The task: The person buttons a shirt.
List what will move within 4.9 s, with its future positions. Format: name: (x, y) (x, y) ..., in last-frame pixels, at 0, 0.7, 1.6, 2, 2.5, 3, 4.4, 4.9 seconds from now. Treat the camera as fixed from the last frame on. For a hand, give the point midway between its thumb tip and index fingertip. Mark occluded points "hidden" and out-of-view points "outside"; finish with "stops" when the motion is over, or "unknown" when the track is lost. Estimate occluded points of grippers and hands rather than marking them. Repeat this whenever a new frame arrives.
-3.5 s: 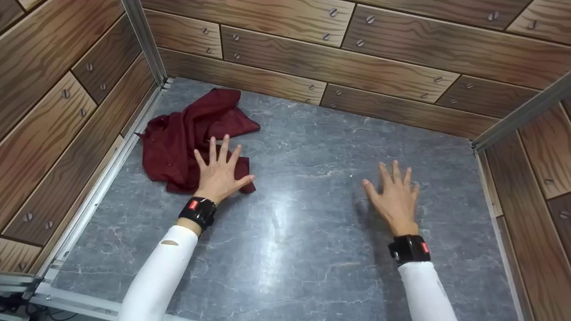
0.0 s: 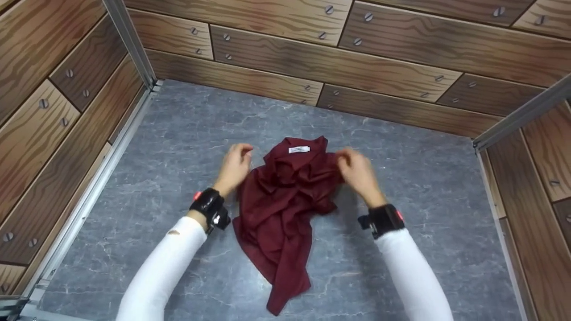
dark red short-sleeved shirt: (284, 203) (286, 209) (299, 185) (298, 188) (307, 183) (309, 182) (313, 188) (307, 197)
left hand: (264, 156) (286, 169) unknown
right hand: (341, 163) (332, 171) (386, 140) (366, 184) (384, 177) (358, 212) (362, 214) (344, 190)

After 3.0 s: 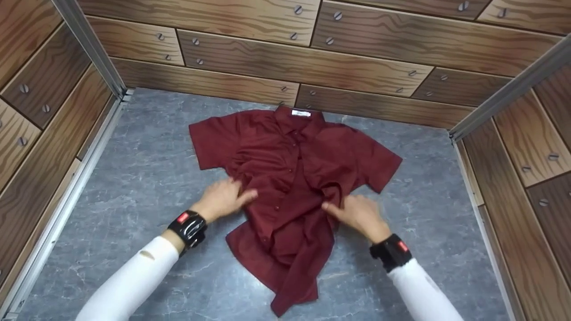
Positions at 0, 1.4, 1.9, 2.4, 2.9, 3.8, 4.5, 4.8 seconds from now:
dark red short-sleeved shirt: (291, 185) (294, 192) (290, 200) (286, 202) (286, 199) (286, 197) (280, 199) (288, 196)
left hand: (257, 198) (261, 246) (266, 181) (234, 149) (232, 134) (259, 149) (265, 182) (268, 184)
right hand: (341, 211) (346, 214) (327, 190) (371, 155) (343, 141) (335, 149) (371, 172) (386, 161)

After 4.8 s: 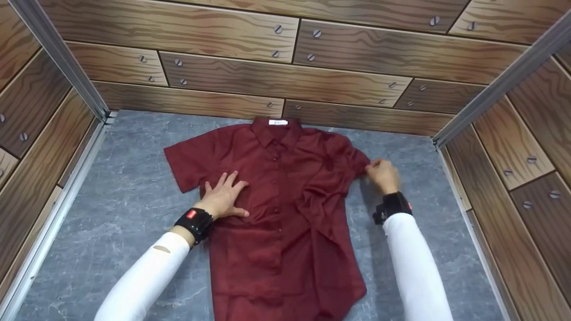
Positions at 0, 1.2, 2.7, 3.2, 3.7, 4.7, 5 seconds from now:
left hand: (258, 201) (259, 201) (232, 181) (253, 179) (289, 189) stops
right hand: (373, 171) (362, 165) (332, 190) (317, 217) (310, 213) (318, 246) (298, 263)

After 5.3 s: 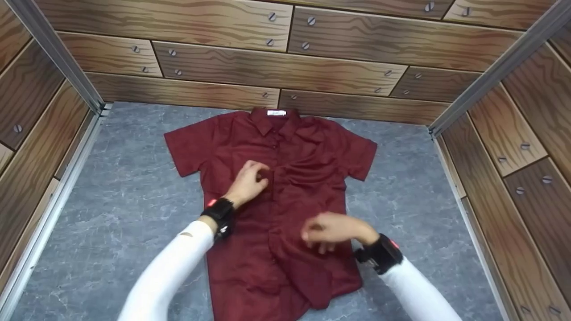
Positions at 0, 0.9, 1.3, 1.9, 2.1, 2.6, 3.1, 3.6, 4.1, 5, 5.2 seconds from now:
dark red short-sleeved shirt: (278, 203) (277, 202) (276, 202) (278, 198) (277, 187) (276, 170) (274, 173) (277, 171) (275, 180) (275, 190) (275, 190)
left hand: (278, 179) (221, 193) (228, 191) (218, 206) (217, 187) (217, 146) (219, 178) (229, 183) (218, 188) (219, 231) (222, 208)
right hand: (310, 246) (349, 199) (350, 207) (359, 201) (361, 187) (353, 151) (349, 185) (350, 187) (347, 215) (356, 209) (346, 202)

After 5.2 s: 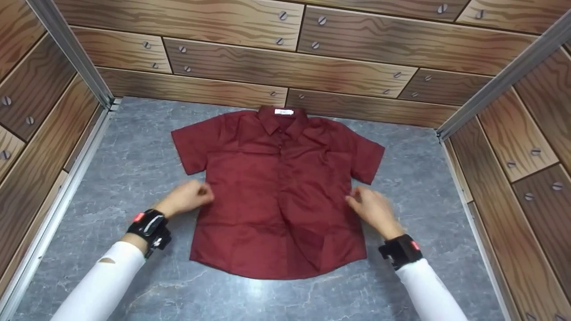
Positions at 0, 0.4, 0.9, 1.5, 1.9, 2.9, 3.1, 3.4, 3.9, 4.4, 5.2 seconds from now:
left hand: (227, 205) (277, 186) (294, 181) (298, 188) (296, 192) (225, 173) (225, 181) (229, 189) (229, 174) (230, 168) (219, 195)
right hand: (352, 203) (306, 230) (304, 238) (300, 255) (352, 185) (358, 185) (357, 190) (361, 194) (363, 187) (360, 178) (368, 214)

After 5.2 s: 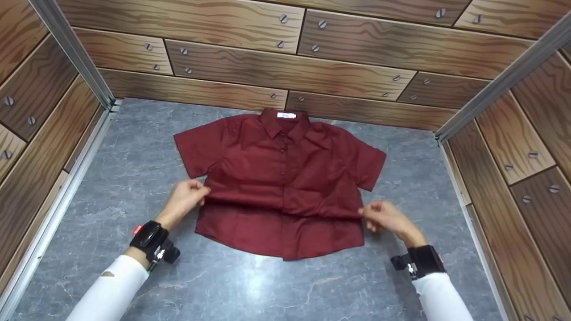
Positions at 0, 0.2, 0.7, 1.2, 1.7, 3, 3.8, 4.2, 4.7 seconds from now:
dark red short-sleeved shirt: (282, 183) (283, 187) (284, 189) (285, 202) (285, 217) (286, 215) (286, 216) (286, 231) (287, 233)
left hand: (219, 196) (218, 214) (258, 182) (259, 200) (264, 185) (289, 153) (247, 181) (245, 197) (270, 178)
right hand: (367, 216) (367, 231) (331, 185) (332, 200) (326, 188) (310, 154) unknown

